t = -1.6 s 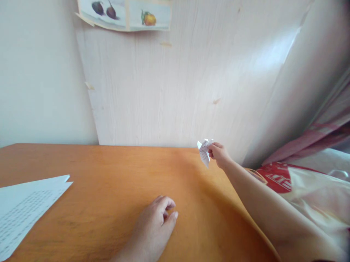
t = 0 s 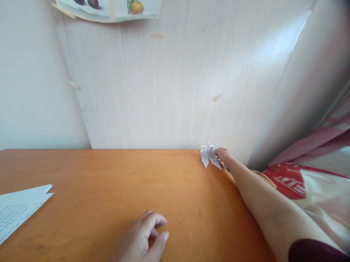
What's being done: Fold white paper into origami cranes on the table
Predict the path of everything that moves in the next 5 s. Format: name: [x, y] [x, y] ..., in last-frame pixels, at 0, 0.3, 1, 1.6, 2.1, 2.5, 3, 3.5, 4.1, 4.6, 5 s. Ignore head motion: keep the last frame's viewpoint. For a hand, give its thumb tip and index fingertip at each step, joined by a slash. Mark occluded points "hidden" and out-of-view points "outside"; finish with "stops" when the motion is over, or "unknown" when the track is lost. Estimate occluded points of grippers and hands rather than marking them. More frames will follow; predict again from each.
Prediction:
left hand: [163, 233]/[165, 231] [163, 233]/[165, 231] [164, 232]/[166, 230] [164, 231]/[166, 230] [164, 230]/[166, 230] [165, 230]/[166, 229] [166, 226]/[168, 226] [159, 221]/[162, 217] [158, 221]/[160, 216] [153, 215]/[154, 212] [144, 208]/[146, 205]

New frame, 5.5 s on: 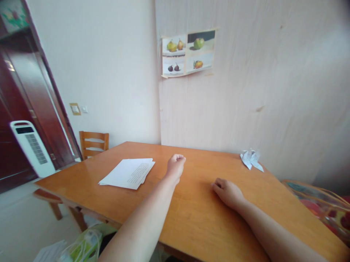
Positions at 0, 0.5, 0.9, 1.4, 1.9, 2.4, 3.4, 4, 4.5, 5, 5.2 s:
white printed paper sheet: [129, 172] [128, 168] [132, 169] [132, 168] [133, 169] [127, 170] [180, 190] [182, 196] [188, 198] [191, 201] [192, 202]
left hand: [184, 159]/[184, 158] [147, 171]/[145, 171] [143, 187]/[140, 179] [136, 183]/[134, 186] [135, 180]/[132, 183] [143, 168]/[141, 169] [212, 189]/[214, 190] [209, 180]/[210, 191] [203, 175]/[200, 186] [200, 171]/[200, 182] [199, 172]/[200, 183]
right hand: [214, 185]/[218, 192] [214, 185]/[219, 192] [214, 186]/[219, 193] [214, 186]/[219, 192] [214, 186]/[219, 192] [214, 185]/[218, 191] [207, 190]/[205, 182] [213, 198]/[207, 193] [220, 199]/[221, 200] [225, 198]/[220, 197] [221, 200]/[215, 195]

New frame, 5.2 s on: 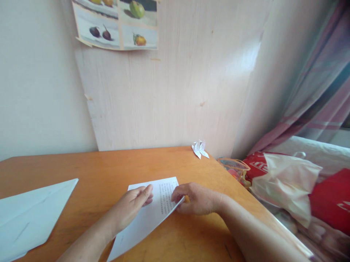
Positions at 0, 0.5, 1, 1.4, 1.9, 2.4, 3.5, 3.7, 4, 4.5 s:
white printed paper sheet: [152, 209] [150, 208] [153, 201] [153, 197] [156, 191] [157, 191] [156, 190] [156, 190] [156, 190] [158, 192]
left hand: [153, 186]/[156, 197] [152, 184]/[155, 195] [137, 174]/[148, 190] [119, 166]/[138, 180] [154, 195]/[158, 191] [159, 207]/[167, 199] [160, 211]/[166, 200] [159, 210]/[165, 199] [159, 210]/[165, 200] [161, 212]/[169, 200]
right hand: [181, 210]/[174, 206] [179, 217]/[176, 212] [176, 200]/[176, 205] [176, 191]/[186, 199] [175, 190]/[178, 197] [178, 176]/[180, 183] [191, 159]/[194, 159] [191, 159]/[194, 157] [192, 160]/[193, 160] [185, 179]/[183, 178]

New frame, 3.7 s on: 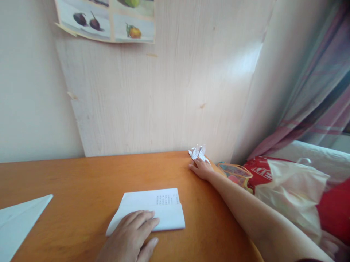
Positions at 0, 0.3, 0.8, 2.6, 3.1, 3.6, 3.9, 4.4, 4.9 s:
white printed paper sheet: [150, 209] [149, 209] [152, 211] [155, 212] [155, 211] [147, 214] [151, 217] [154, 210] [154, 217]
left hand: [152, 237]/[161, 222] [152, 238]/[161, 223] [155, 242]/[166, 224] [156, 243]/[169, 213] [156, 243]/[168, 215] [153, 235]/[165, 215] [151, 234]/[165, 212] [140, 213]/[136, 191] [134, 214]/[129, 193]
right hand: [190, 166]/[193, 164] [192, 167]/[193, 167] [184, 194]/[182, 191] unknown

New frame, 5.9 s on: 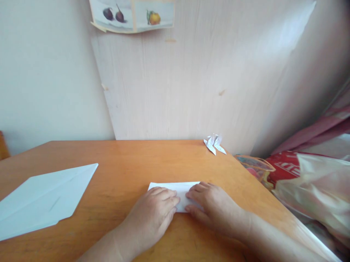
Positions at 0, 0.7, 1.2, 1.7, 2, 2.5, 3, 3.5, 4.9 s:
left hand: [173, 208]/[183, 203] [170, 212]/[180, 204] [169, 213]/[180, 205] [174, 216]/[181, 207] [175, 216]/[181, 206] [176, 216]/[181, 206] [168, 213]/[180, 206] [168, 212]/[180, 206] [174, 235]/[186, 207]
right hand: [190, 208]/[195, 208] [194, 217]/[194, 211] [194, 220]/[194, 213] [195, 219]/[191, 210] [197, 215]/[191, 209] [199, 214]/[193, 208] [196, 221]/[195, 211] [195, 222]/[194, 211] outside/[194, 203]

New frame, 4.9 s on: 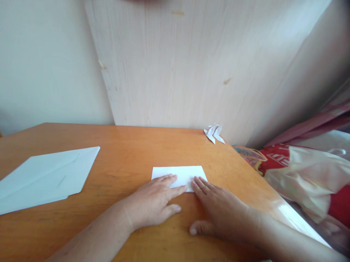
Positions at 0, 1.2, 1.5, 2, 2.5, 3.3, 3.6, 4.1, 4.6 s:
left hand: [177, 209]/[187, 187] [182, 226]/[187, 190] [184, 227]/[186, 192] [183, 227]/[186, 191] [183, 228]/[187, 191] [184, 227]/[186, 190] [187, 224]/[188, 192] [205, 222]/[192, 200] [212, 231]/[192, 196]
right hand: [192, 235]/[194, 184] [198, 248]/[194, 188] [209, 238]/[204, 187] [214, 228]/[211, 189] [196, 181]/[193, 171] [189, 177]/[187, 165] stops

